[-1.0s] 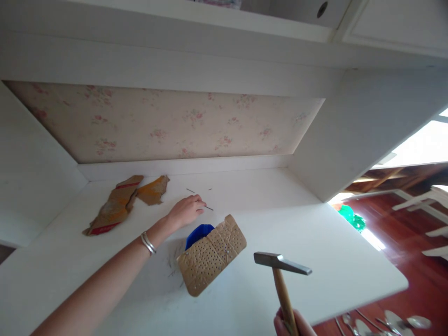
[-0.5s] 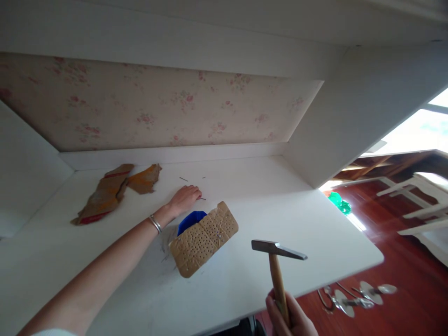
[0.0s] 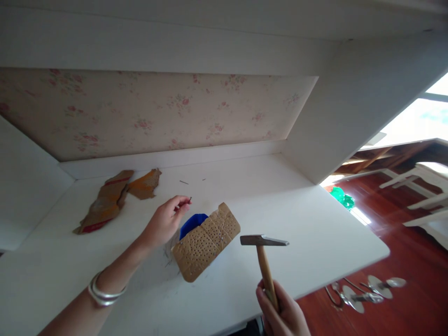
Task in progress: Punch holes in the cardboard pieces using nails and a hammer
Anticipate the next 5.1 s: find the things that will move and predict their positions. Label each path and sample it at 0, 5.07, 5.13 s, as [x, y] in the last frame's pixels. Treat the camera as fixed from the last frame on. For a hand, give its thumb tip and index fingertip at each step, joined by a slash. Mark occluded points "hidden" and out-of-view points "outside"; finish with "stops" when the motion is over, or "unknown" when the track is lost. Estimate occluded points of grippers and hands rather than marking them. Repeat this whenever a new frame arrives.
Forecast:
hammer with wooden handle: [265, 265] hidden [250, 253]
left hand: [189, 205]/[192, 204] [230, 243]/[228, 237] [230, 244]/[227, 237]

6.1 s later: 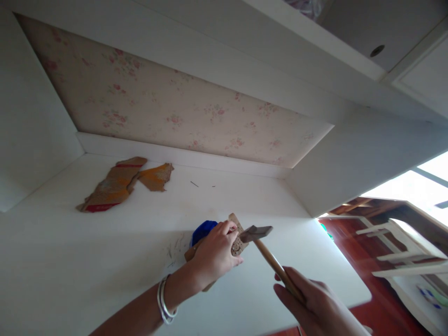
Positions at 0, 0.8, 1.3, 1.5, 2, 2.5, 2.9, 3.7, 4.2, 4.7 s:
hammer with wooden handle: [267, 255] [273, 259] [282, 259] [281, 264] [277, 269] [269, 266] [268, 264] [271, 267] [269, 268] [271, 273]
thin metal nail: [195, 184] [195, 184] [195, 184] [195, 184] [195, 184] [195, 184] [195, 184] [194, 189] [175, 242] [174, 250]
left hand: [241, 261]/[242, 241] [241, 261]/[242, 237] [241, 250]/[240, 235] [209, 244]/[213, 236] [186, 187]/[190, 183] [188, 188]/[187, 184] [186, 184]/[186, 179] [187, 191]/[194, 190] [173, 240]/[176, 233] [175, 251]/[175, 250]
right hand: [275, 283]/[285, 303] [275, 285]/[288, 307] [282, 283]/[279, 285] [281, 286]/[278, 289] [273, 282]/[264, 279] [265, 277]/[258, 274] [264, 276]/[256, 271] [265, 277]/[259, 273] [262, 279]/[258, 272] [263, 282]/[259, 274]

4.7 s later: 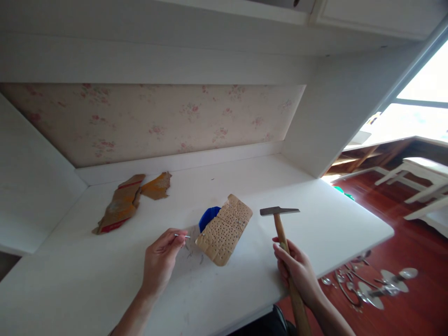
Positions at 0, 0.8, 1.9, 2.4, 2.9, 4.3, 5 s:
hammer with wooden handle: [281, 234] [278, 233] [276, 229] [277, 229] [276, 215] [251, 214] [246, 217]
thin metal nail: [183, 236] [223, 201] [224, 203] [224, 203] [227, 203] [228, 205] [228, 208]
left hand: [183, 236]/[185, 237] [228, 198]/[231, 203] [229, 202]/[232, 205] [228, 202]/[232, 205] [229, 205]/[233, 208] [228, 207]/[233, 213] [230, 206]/[233, 215]
right hand: [275, 243]/[273, 240] [273, 241]/[270, 241] [273, 240]/[270, 237] [273, 239]/[271, 240] [272, 230]/[267, 228] [247, 228]/[249, 240] [244, 232]/[246, 242]

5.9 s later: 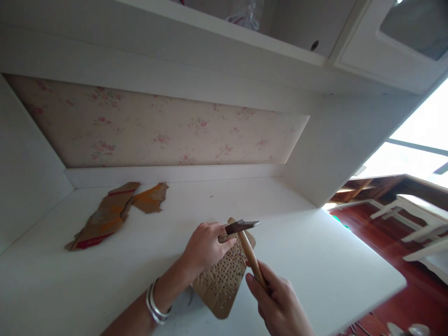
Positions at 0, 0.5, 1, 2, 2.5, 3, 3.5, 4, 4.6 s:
hammer with wooden handle: [249, 253] [253, 252] [251, 252] [270, 232] [268, 233] stops
perforated cardboard rectangle: [223, 269] [222, 269] [222, 270] [222, 265] [223, 263] [224, 261] [218, 244] [193, 197] [204, 199]
left hand: [234, 238]/[231, 238] [236, 242]/[233, 231] [236, 242]/[233, 228] [171, 264]/[172, 268] unknown
right hand: [249, 272]/[248, 282] [248, 272]/[245, 275] [248, 275]/[249, 287] [278, 246]/[278, 252] [275, 244]/[274, 246] [274, 244]/[273, 246] [274, 244]/[272, 244] [272, 242]/[270, 241] [230, 209]/[229, 207]

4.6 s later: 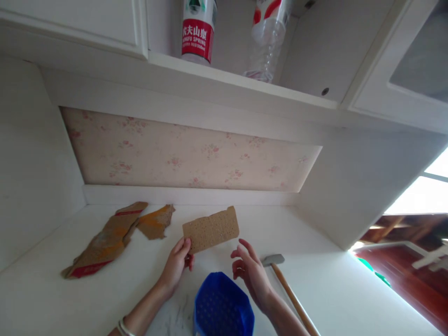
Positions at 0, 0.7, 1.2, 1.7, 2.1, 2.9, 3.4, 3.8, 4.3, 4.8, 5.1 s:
perforated cardboard rectangle: [211, 230] [214, 226] [213, 230] [210, 233] [211, 235] [212, 234] [212, 234] [213, 233] [198, 230] [211, 238] [212, 238]
left hand: [194, 240]/[192, 249] [216, 236]/[215, 243] [211, 234]/[213, 243] [214, 240]/[216, 247] [217, 240]/[217, 246] [216, 241]/[217, 248] [216, 240]/[218, 249] [217, 239]/[218, 247] [210, 234]/[209, 241] [219, 246]/[219, 253] [214, 244]/[216, 248]
right hand: [240, 247]/[238, 242] [223, 237]/[218, 238] [222, 241]/[218, 248] [220, 246]/[215, 250] [223, 247]/[216, 249] [221, 247]/[216, 248] [220, 248]/[215, 247] [222, 246]/[216, 244] [223, 243]/[222, 240] [220, 243]/[218, 243] [218, 247]/[215, 249]

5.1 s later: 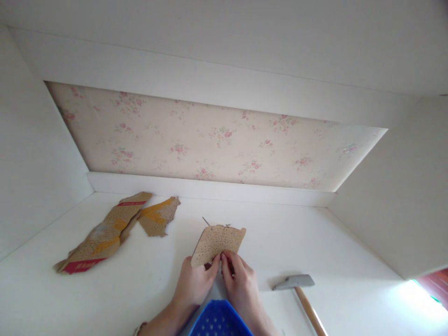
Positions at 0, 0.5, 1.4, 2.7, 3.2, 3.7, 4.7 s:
perforated cardboard rectangle: [218, 243] [211, 236] [193, 223] [207, 229] [235, 255] [237, 259] [205, 226]
left hand: [219, 254]/[222, 258] [215, 251]/[218, 265] [201, 233]/[203, 243] [208, 242]/[207, 253] [223, 263]/[224, 261] [228, 267]/[229, 271] [213, 244]/[215, 255]

